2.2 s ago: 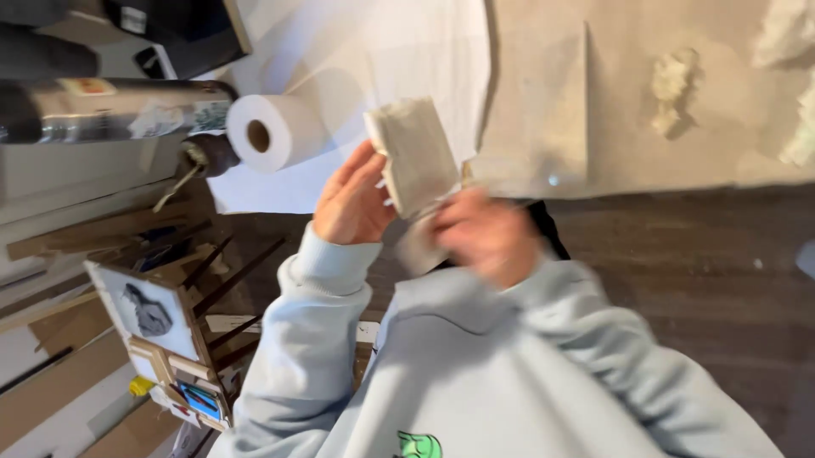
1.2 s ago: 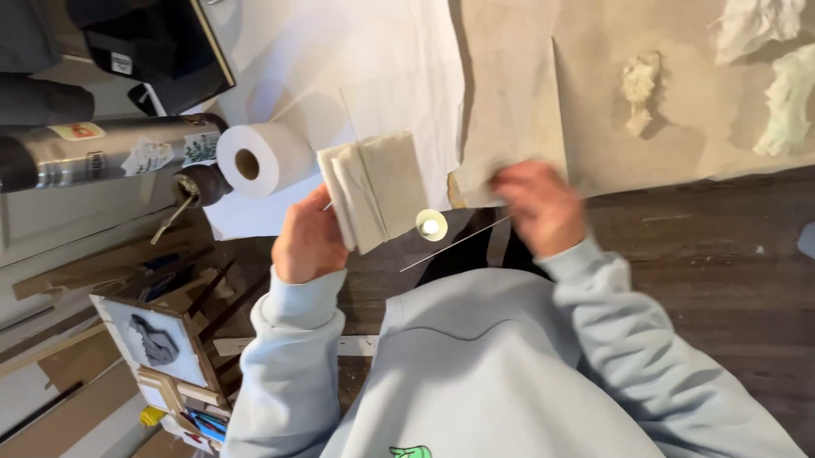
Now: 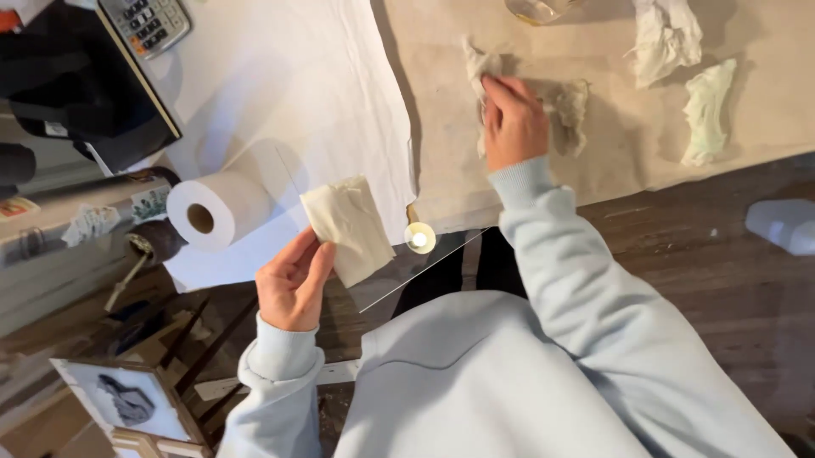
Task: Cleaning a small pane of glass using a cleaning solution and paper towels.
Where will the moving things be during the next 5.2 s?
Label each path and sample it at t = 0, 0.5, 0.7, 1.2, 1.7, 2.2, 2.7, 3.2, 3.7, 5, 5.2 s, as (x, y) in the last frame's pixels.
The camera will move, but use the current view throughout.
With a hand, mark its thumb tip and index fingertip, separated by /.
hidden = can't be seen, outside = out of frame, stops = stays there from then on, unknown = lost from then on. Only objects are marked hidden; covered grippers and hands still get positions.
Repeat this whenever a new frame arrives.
clear glass pane: (407, 197) (395, 196) (394, 205) (390, 196) (386, 190) (385, 194) (391, 198) (409, 186) (416, 180) (389, 180) (392, 180)
folded white paper towel: (349, 229) (337, 231) (348, 233) (335, 244) (331, 226) (316, 247) (333, 229) (348, 206) (334, 229) (316, 224) (318, 232)
crumpled off-white paper towel: (479, 76) (493, 139) (494, 105) (349, 178) (412, 116) (322, 185) (423, 142) (327, 221) (350, 155) (381, 99) (430, 202)
left hand: (328, 250)/(320, 226) (320, 250)/(306, 220) (332, 251)/(318, 218) (321, 253)/(310, 221) (362, 255)/(312, 208) (365, 267)/(314, 207) (365, 257)/(302, 207) (268, 242)/(311, 208) (310, 230)/(315, 213) (276, 238)/(287, 211) (273, 239)/(286, 215)
right hand: (488, 117)/(482, 101) (499, 165)/(493, 145) (491, 145)/(482, 121) (368, 193)/(348, 180) (394, 152)/(381, 135) (338, 222)/(315, 202) (408, 181)/(395, 167) (342, 269)/(312, 272) (369, 203)/(355, 188) (416, 149)/(396, 138) (439, 226)/(425, 216)

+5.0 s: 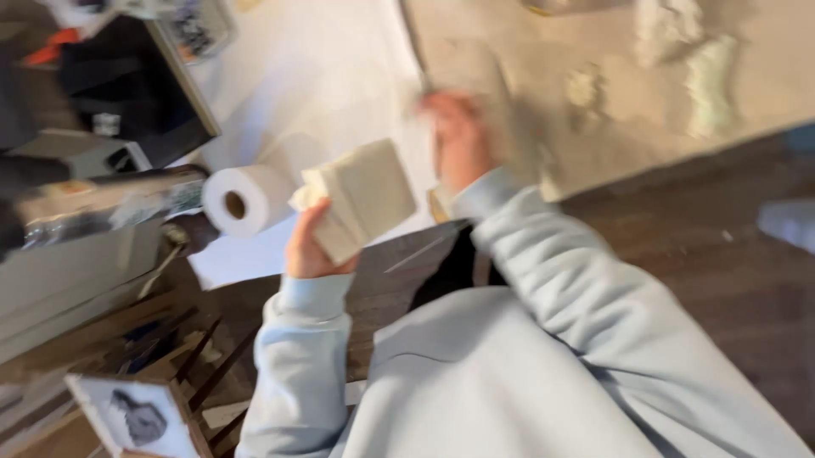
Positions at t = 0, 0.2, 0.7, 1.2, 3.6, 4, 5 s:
clear glass pane: (427, 159) (429, 161) (439, 171) (454, 173) (431, 178) (431, 185) (442, 161)
folded white paper towel: (359, 197) (360, 205) (355, 206) (361, 210) (375, 210) (376, 212) (397, 197)
crumpled off-white paper towel: (418, 104) (460, 196) (749, 124) (766, 78) stops
small yellowish paper wad: (583, 97) (583, 97) (583, 97) (609, 115) hidden hidden hidden
left hand: (324, 204)/(334, 186) (321, 207)/(333, 190) (314, 217)/(325, 199) (324, 211)/(331, 185) (366, 216)/(356, 201) (363, 214)/(355, 198) (359, 215)/(379, 203)
right hand: (451, 136)/(434, 126) (472, 201)/(459, 194) (752, 145)/(765, 120) (601, 132)/(607, 114) outside outside unknown

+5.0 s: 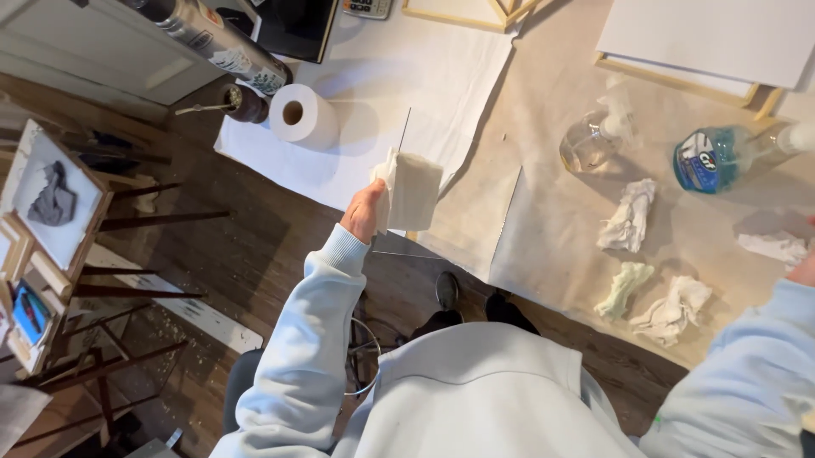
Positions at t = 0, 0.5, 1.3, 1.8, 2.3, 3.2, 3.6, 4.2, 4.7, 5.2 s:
clear glass pane: (452, 193) (444, 208) (259, 296) (252, 332) (272, 317) (436, 205) (442, 192) (464, 183) (464, 185) (470, 187)
folded white paper towel: (409, 192) (406, 201) (210, 332) (204, 373) (213, 365) (388, 205) (395, 186) (419, 183) (423, 178) (402, 190)
pale green paper wad: (624, 289) (624, 289) (624, 289) (624, 289) (624, 289) (624, 289) (624, 289) (595, 248) (554, 166) (425, 97)
blue Cif spray bottle: (728, 155) (725, 156) (395, 316) (359, 312) (457, 291) (787, 136) (726, 141) (726, 141) hidden hidden
left hand: (380, 182)/(394, 188) (389, 195)/(393, 188) (175, 343)/(186, 335) (172, 388)/(182, 381) (176, 381)/(186, 374) (361, 198)/(366, 196) (375, 180)/(380, 180) (392, 177)/(403, 172) (394, 168)/(401, 166) (387, 174)/(401, 174)

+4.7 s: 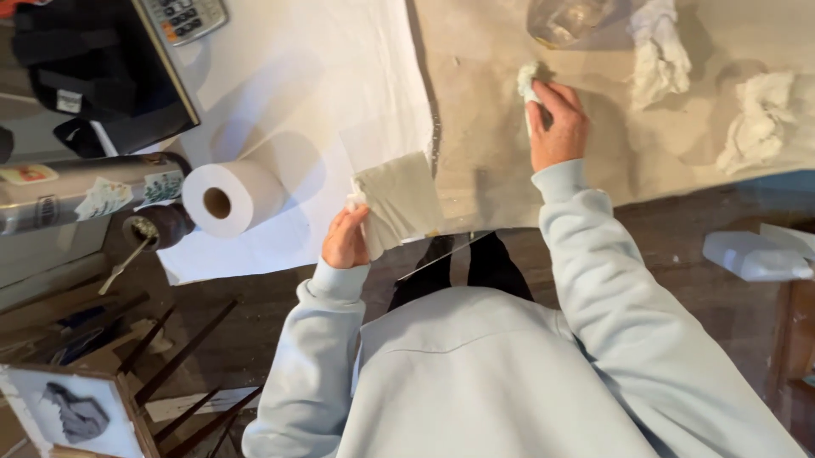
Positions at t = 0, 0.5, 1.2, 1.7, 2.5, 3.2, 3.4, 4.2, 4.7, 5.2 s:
clear glass pane: (446, 178) (451, 171) (448, 174) (463, 168) (458, 167) (453, 165) (454, 161) (448, 177) stops
folded white paper towel: (397, 201) (383, 222) (405, 198) (412, 196) (408, 197) (404, 197) (404, 193) (389, 211) (381, 241) (383, 204)
pale green paper wad: (528, 87) (343, 131) (471, 130) (555, 149) (532, 181) (526, 141) (314, 254) (401, 137) (326, 135) (609, 162)
left hand: (360, 212)/(366, 205) (357, 217)/(371, 207) (376, 207)/(373, 212) (380, 200)/(373, 213) (380, 201)/(375, 211) (372, 203)/(369, 211) (375, 205)/(373, 211) (360, 216)/(359, 217) (371, 214)/(375, 211) (352, 210)/(354, 215)
right hand: (526, 110)/(530, 85) (358, 171)/(348, 144) (476, 159)/(476, 141) (555, 166)/(562, 147) (530, 207)/(531, 192) (525, 170)/(524, 149) (373, 258)/(353, 247) (442, 163)/(434, 137) (359, 206)/(356, 150) (623, 162)/(626, 150)

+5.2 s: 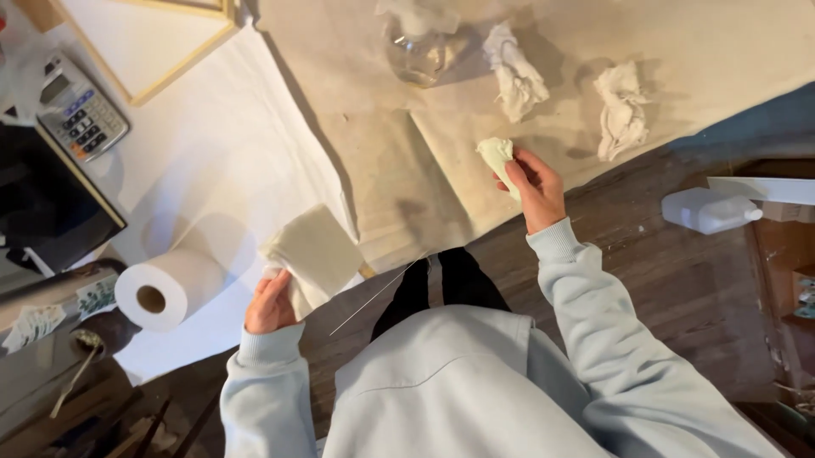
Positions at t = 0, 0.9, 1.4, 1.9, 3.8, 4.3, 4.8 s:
clear glass pane: (367, 219) (355, 224) (353, 224) (348, 220) (351, 218) (366, 210) (354, 217)
crumpled white paper towel: (514, 73) (409, 136) (395, 120) (371, 137) (428, 160) (401, 201) (302, 314)
left hand: (284, 271)/(286, 275) (288, 282)/(296, 265) (288, 278)/(293, 264) (278, 276)/(279, 273) (284, 272)/(281, 292) (288, 272)/(290, 280) (278, 276)/(275, 285)
right hand: (507, 161)/(509, 149) (415, 146)/(412, 124) (400, 144)/(388, 125) (364, 168)/(350, 152) (432, 179)/(423, 164) (417, 219)/(411, 204) (347, 317)/(330, 307)

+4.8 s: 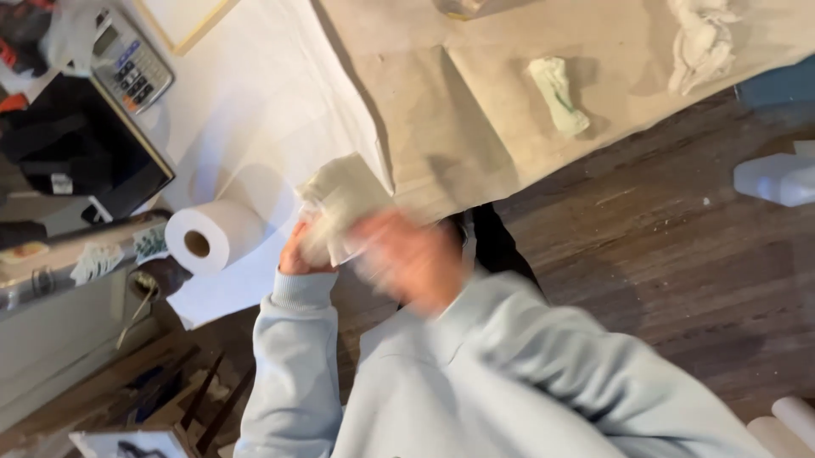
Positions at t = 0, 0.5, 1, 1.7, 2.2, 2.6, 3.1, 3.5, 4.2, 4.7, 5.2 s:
clear glass pane: (395, 163) (408, 150) (412, 155) (403, 167) (407, 175) (406, 178) (423, 169) (414, 170) (413, 180) (410, 170) (384, 176)
folded white paper towel: (344, 201) (357, 195) (364, 200) (355, 209) (347, 214) (341, 223) (374, 213) (367, 216) (355, 219) (369, 212) (349, 217)
crumpled off-white paper towel: (700, 43) (700, 43) (700, 43) (700, 43) (700, 43) (700, 43) (700, 43) (700, 43) (786, 67) (471, 74) (467, 128)
crumpled white paper towel: (334, 242) (306, 317) (389, 256) (314, 304) outside stops
large crumpled white paper towel: hidden hidden hidden hidden hidden hidden (539, 102) (493, 82) outside stops
left hand: (317, 215)/(315, 225) (325, 211)/(322, 222) (330, 209)/(326, 225) (324, 220)/(324, 223) (320, 233)/(332, 215) (307, 242)/(321, 231) (341, 232)/(348, 223) (339, 230)/(345, 223) (323, 238)/(334, 229) (329, 219)/(348, 205) (307, 216)/(327, 204)
right hand: (377, 249)/(360, 236) (349, 298)/(339, 296) (426, 254)/(415, 242) (370, 302)/(358, 287) outside unknown

